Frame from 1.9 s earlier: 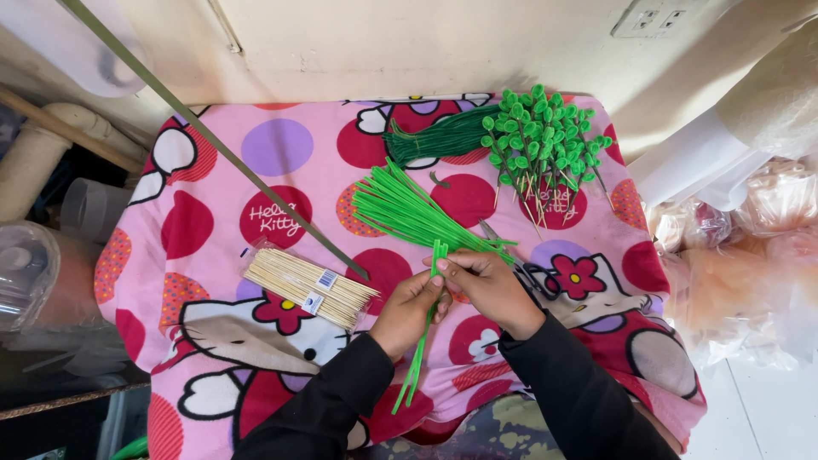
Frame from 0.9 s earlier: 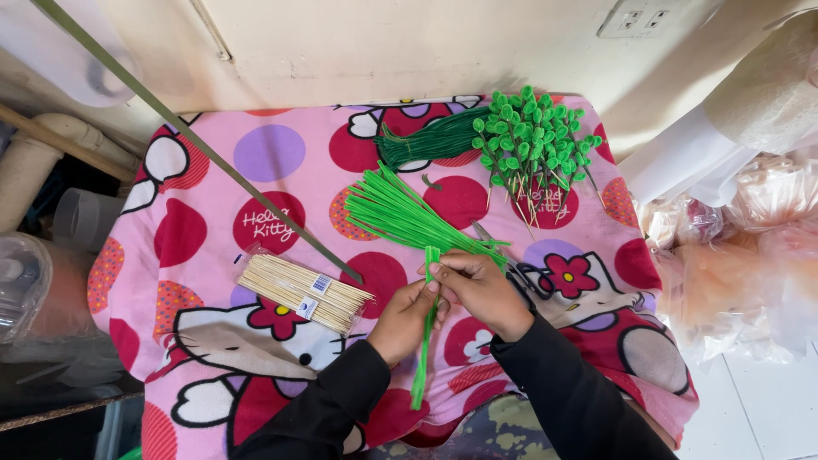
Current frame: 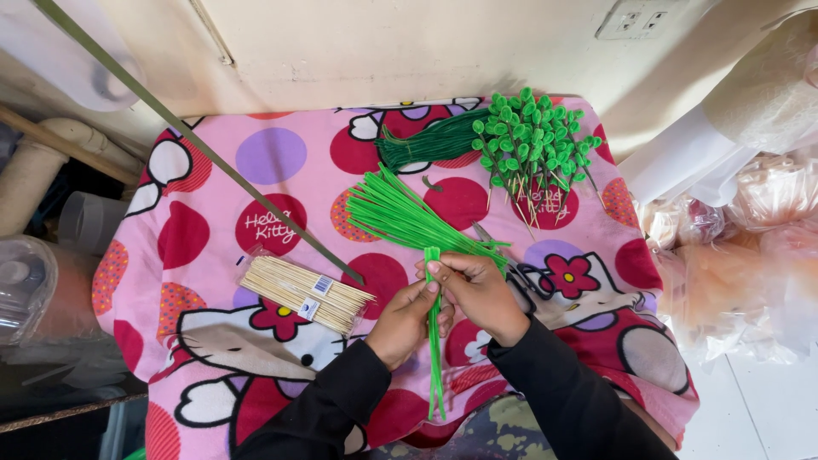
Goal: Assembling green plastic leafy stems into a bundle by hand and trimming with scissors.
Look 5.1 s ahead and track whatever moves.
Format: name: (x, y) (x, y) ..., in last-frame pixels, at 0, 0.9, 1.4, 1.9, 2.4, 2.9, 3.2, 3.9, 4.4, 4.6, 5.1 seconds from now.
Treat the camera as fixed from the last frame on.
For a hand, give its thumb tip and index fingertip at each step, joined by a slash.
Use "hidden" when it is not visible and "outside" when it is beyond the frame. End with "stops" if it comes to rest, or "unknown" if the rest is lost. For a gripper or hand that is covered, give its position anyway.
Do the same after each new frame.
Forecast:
small bunch of bright green pipe cleaners: (433, 330) (425, 317) (423, 320) (428, 330) (424, 329) (444, 339) (447, 337) (441, 336) (445, 349) (435, 342) (479, 313)
left hand: (439, 280)/(453, 297) (435, 279)/(448, 284) (439, 285)/(452, 287) (452, 291)/(461, 291) (447, 282)/(457, 279) (457, 308)/(467, 307) (461, 318)/(465, 316) (459, 306)/(467, 310) (456, 291)/(465, 292) (457, 300)/(466, 307) (471, 343)/(483, 352)
right hand: (429, 263)/(432, 285) (428, 264)/(419, 277) (430, 269)/(427, 289) (439, 259)/(433, 267) (430, 265)/(422, 266) (450, 251)/(442, 252) (459, 238)/(450, 242) (460, 242)/(452, 245) (430, 273)/(419, 277) (441, 259)/(434, 259) (521, 208)/(508, 205)

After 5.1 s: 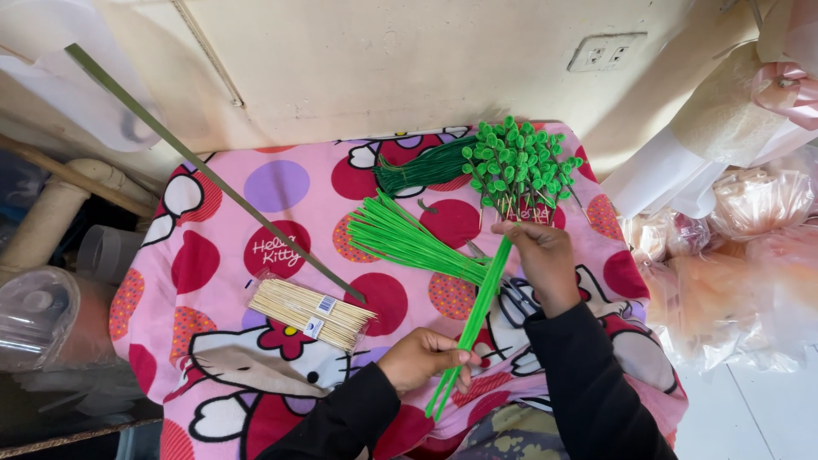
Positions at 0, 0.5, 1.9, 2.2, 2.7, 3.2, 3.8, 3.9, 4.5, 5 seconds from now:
small bunch of bright green pipe cleaners: (474, 325) (495, 320) (467, 346) (497, 324) (503, 321) (508, 315) (515, 319) (515, 320) (512, 328) (513, 332)
left hand: (468, 354)/(480, 363) (477, 394)/(486, 404) (452, 349)/(487, 343) (476, 376)/(509, 378) (494, 395)/(511, 395) (501, 434)/(510, 415) (519, 436)/(525, 423) (519, 438)/(527, 424) (523, 439)/(531, 430) (523, 442)/(534, 436)
right hand: (508, 225)/(496, 223) (525, 215)/(515, 217) (467, 241)/(457, 243) (514, 213)/(501, 216) (520, 209)/(509, 209) (521, 209)/(508, 210) (517, 211)/(506, 213) (519, 212)/(507, 214) (503, 221)/(494, 223) (502, 224)/(492, 225)

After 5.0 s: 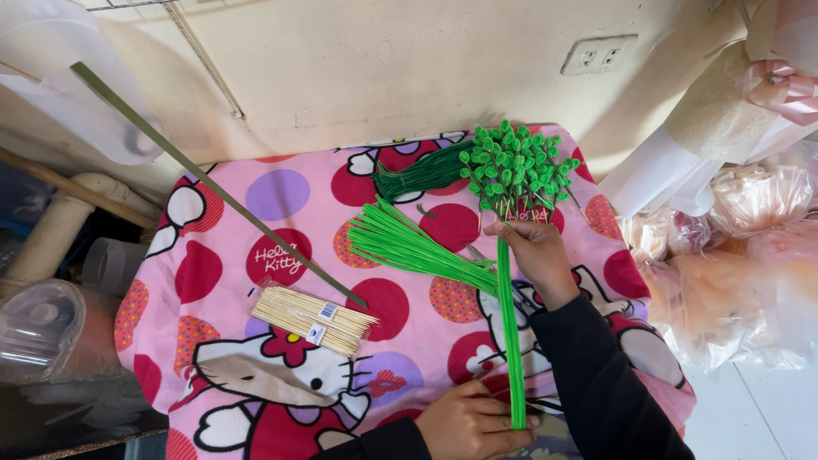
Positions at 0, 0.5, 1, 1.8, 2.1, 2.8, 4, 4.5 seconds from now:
small bunch of bright green pipe cleaners: (511, 332) (500, 329) (505, 331) (504, 325) (481, 321) (430, 315) (407, 301) (412, 302)
left hand: (523, 442)/(535, 435) (503, 434)/(525, 432) (508, 434)/(528, 433) (513, 436)/(529, 438) (506, 420)/(519, 414) (444, 324)/(453, 315) (403, 279)/(405, 271) (412, 285)/(414, 278)
right hand: (497, 225)/(488, 227) (490, 228)/(480, 229) (494, 227)/(483, 229) (500, 223)/(492, 227) (490, 232)/(478, 231) (434, 292)/(421, 291) (407, 308)/(412, 326) (412, 296)/(413, 320)

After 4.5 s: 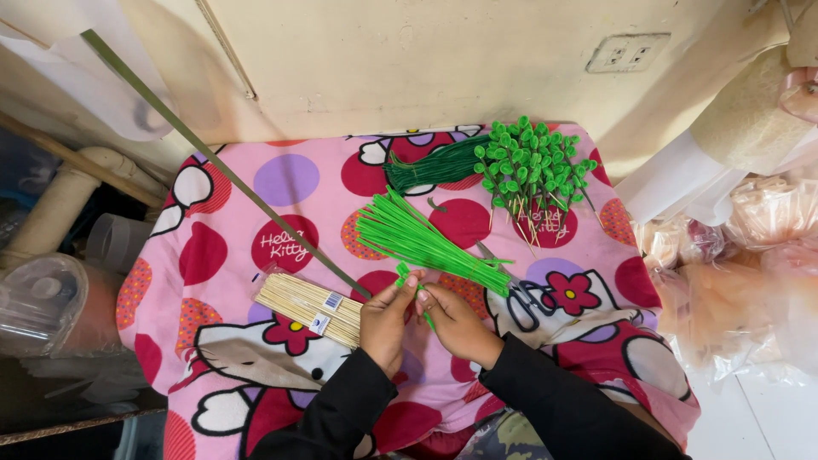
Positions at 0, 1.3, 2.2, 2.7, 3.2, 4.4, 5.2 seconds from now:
small bunch of bright green pipe cleaners: (417, 296) (424, 292) (405, 299) (425, 313) (426, 322) (380, 285) (415, 297)
left hand: (417, 279)/(420, 272) (413, 276)/(430, 253) (390, 269)/(403, 273) (422, 277)/(435, 282) (428, 284)/(442, 285) (352, 253)/(357, 252) (412, 275)/(426, 283)
right hand: (418, 290)/(417, 315) (427, 283)/(428, 308) (419, 304)/(421, 326) (432, 292)/(425, 254) (429, 293)/(418, 267) (409, 302)/(404, 317) (420, 293)/(416, 315)

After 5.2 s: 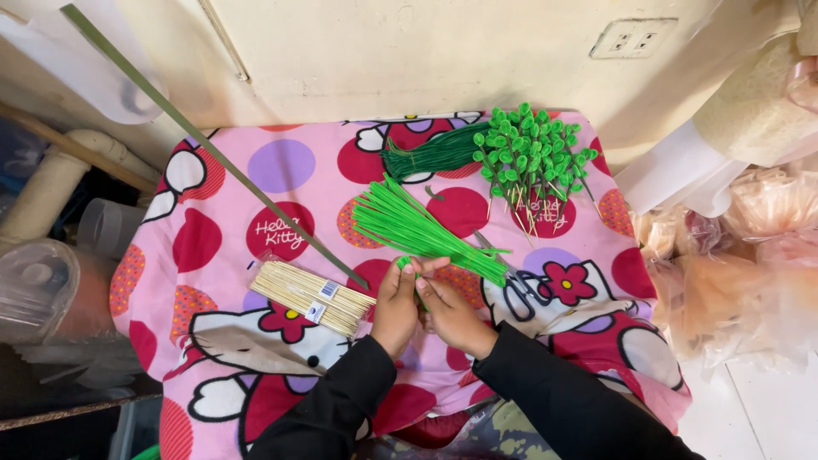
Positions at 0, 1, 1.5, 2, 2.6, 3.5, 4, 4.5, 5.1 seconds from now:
small bunch of bright green pipe cleaners: (413, 285) (377, 278) (384, 265) (417, 263) (405, 260) (399, 262) (399, 259) (399, 255) (407, 253)
scissors with dark blue handles: (510, 272) (510, 272) (510, 272) (510, 272) (510, 272) (510, 272) (517, 271) (516, 259) (453, 286)
left hand: (410, 263)/(425, 271) (355, 246)/(362, 252) (353, 242)/(365, 238) (416, 273)/(423, 261) (403, 253)/(414, 267) (398, 250)/(410, 263) (399, 249)/(410, 261) (397, 242)/(411, 253) (405, 245)/(421, 258)
right hand: (417, 281)/(414, 303) (402, 303)/(415, 333) (421, 289)/(423, 311) (451, 265)/(465, 282) (524, 273)/(541, 272) (536, 293)/(540, 283) (529, 284)/(541, 279) (504, 274)/(514, 287) (481, 306)/(444, 331)

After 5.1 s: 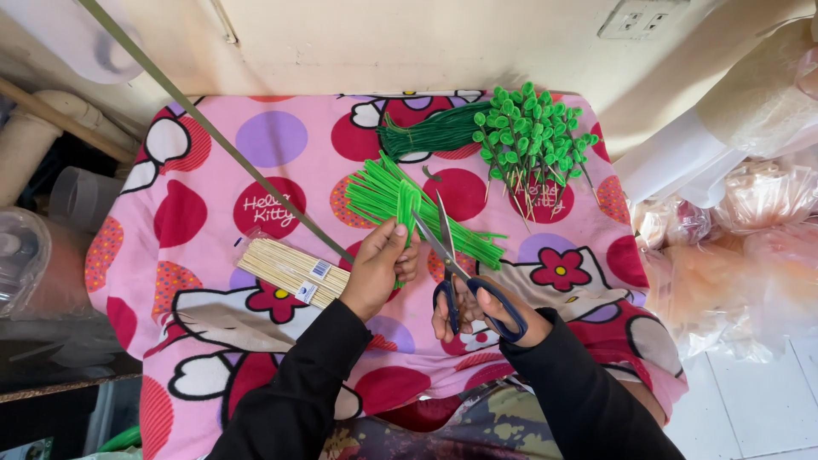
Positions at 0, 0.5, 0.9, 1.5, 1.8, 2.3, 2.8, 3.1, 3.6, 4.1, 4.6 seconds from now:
small bunch of bright green pipe cleaners: (404, 234) (426, 249) (410, 242) (440, 255) (448, 259) (449, 262) (445, 266) (441, 264) (444, 275) (436, 276) (437, 261)
scissors with dark blue handles: (455, 268) (475, 258) (475, 261) (480, 259) (480, 258) (499, 257) (492, 265) (540, 234) (537, 241) stops
left hand: (402, 226)/(418, 240) (424, 246)/(438, 259) (410, 233)/(428, 249) (435, 255)/(445, 276) (454, 272)/(461, 281) (445, 275)/(459, 250) (433, 271)/(453, 246) (429, 273)/(450, 257) (431, 289)/(442, 260) (422, 282)/(427, 281) (412, 273)/(412, 278)
right hand: (482, 290)/(441, 315) (487, 284)/(451, 303) (479, 295)/(451, 315) (486, 292)/(454, 276) (475, 283)/(442, 270) (482, 294)/(465, 301) (479, 324)/(438, 287) (504, 269)/(498, 295) (541, 248)/(550, 227) (469, 285)/(467, 280) (477, 243)/(470, 241)

